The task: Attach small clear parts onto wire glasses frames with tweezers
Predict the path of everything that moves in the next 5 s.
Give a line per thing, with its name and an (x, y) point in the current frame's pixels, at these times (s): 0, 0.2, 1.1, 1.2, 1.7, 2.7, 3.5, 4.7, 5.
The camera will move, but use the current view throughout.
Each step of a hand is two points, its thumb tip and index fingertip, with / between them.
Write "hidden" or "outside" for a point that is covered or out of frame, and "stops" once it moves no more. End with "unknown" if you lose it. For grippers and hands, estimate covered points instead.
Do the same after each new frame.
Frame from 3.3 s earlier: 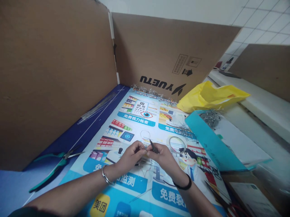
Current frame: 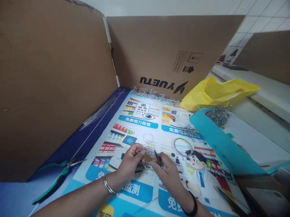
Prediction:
left hand: (146, 150)/(144, 151) (147, 152)/(146, 154) (147, 153)/(147, 157) (147, 154)/(146, 157) (148, 156)/(146, 157) (147, 155)/(147, 158) (147, 154)/(144, 155) stops
right hand: (152, 161)/(155, 164) (152, 159)/(156, 166) (153, 158)/(156, 163) (154, 159)/(154, 161) (155, 160)/(151, 160) (154, 160)/(152, 164) (154, 159)/(152, 160) (153, 160)/(153, 162) (160, 163)/(163, 161)

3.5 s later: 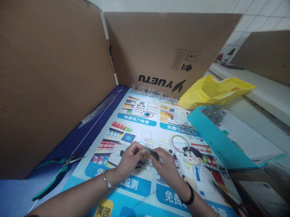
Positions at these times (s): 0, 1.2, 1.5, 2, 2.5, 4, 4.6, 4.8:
thin wire glasses frame: (147, 153) (146, 154) (146, 154) (146, 155) (147, 156) (148, 159) (150, 157) (151, 158)
left hand: (145, 150)/(143, 152) (142, 150)/(143, 152) (142, 150)/(143, 152) (143, 152)/(144, 154) (143, 152)/(145, 154) (144, 156)/(147, 158) (145, 157)/(148, 159) (146, 158)/(151, 158)
right hand: (153, 155)/(150, 156) (151, 156)/(152, 158) (158, 158)/(161, 157) (158, 158)/(162, 157) (157, 160)/(162, 160) (154, 161)/(159, 166) (154, 158)/(161, 166) (156, 157)/(160, 166)

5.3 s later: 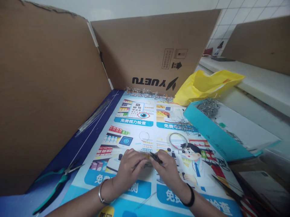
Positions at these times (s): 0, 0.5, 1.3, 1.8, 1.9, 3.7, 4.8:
yellow-handled needle-nose pliers: (157, 159) (157, 158) (156, 158) (155, 159) (155, 158) hidden (161, 170)
thin wire glasses frame: (149, 159) (150, 159) (148, 160) (148, 160) (147, 159) (143, 163) (144, 165)
left hand: (145, 161)/(149, 160) (147, 166)/(149, 166) (142, 165)/(145, 166) (143, 162)/(143, 166) (142, 160)/(143, 163) (136, 155)/(138, 156) (139, 162)/(143, 162)

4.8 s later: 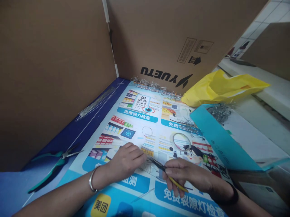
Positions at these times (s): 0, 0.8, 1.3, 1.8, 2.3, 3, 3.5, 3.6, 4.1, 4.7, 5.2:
yellow-handled needle-nose pliers: (165, 170) (166, 169) (165, 169) (170, 171) (165, 171) (164, 169) (164, 168) (165, 168) (163, 172) (164, 171) (159, 166)
right hand: (166, 172)/(166, 183) (167, 171)/(169, 182) (167, 174)/(173, 182) (172, 173)/(172, 183) (165, 175)/(167, 183) (163, 174)/(168, 182) (164, 174)/(166, 182) (165, 172)/(164, 181) (165, 177)/(162, 185) (166, 175)/(164, 183) (161, 170)/(158, 177)

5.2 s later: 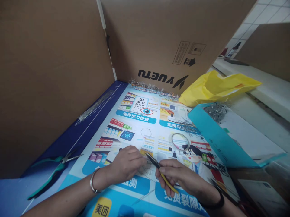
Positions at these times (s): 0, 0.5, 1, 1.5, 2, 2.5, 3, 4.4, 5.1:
yellow-handled needle-nose pliers: (159, 166) (164, 173) (161, 172) (160, 173) (160, 173) (159, 173) (159, 174) (158, 174) (160, 176)
right hand: (160, 171)/(158, 178) (164, 176)/(162, 185) (162, 175)/(159, 184) (161, 174)/(159, 184) (161, 175)/(160, 185) (160, 175)/(157, 185) (161, 177)/(157, 186) (160, 176)/(157, 188) (161, 178)/(159, 189)

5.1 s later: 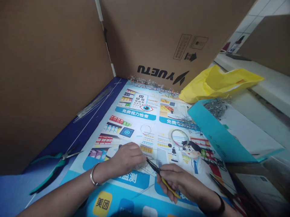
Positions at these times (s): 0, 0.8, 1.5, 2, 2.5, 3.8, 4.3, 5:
yellow-handled needle-nose pliers: (159, 171) (160, 173) (165, 174) (162, 168) (164, 168) (158, 163) (164, 147) (163, 148)
thin wire glasses frame: (146, 163) (147, 163) (148, 162) (149, 162) (149, 162) (141, 158) (137, 151) (136, 156)
left hand: (142, 159)/(145, 162) (144, 164)/(146, 166) (144, 166)/(148, 166) (144, 166)/(149, 167) (143, 166)/(148, 167) (140, 152)/(145, 151) (135, 141)/(138, 143) (136, 142)/(138, 144)
right hand: (160, 173)/(158, 183) (162, 176)/(160, 185) (166, 180)/(164, 184) (162, 174)/(162, 180) (162, 173)/(163, 178) (157, 166)/(158, 167) (162, 151)/(163, 144) (141, 146)/(136, 146)

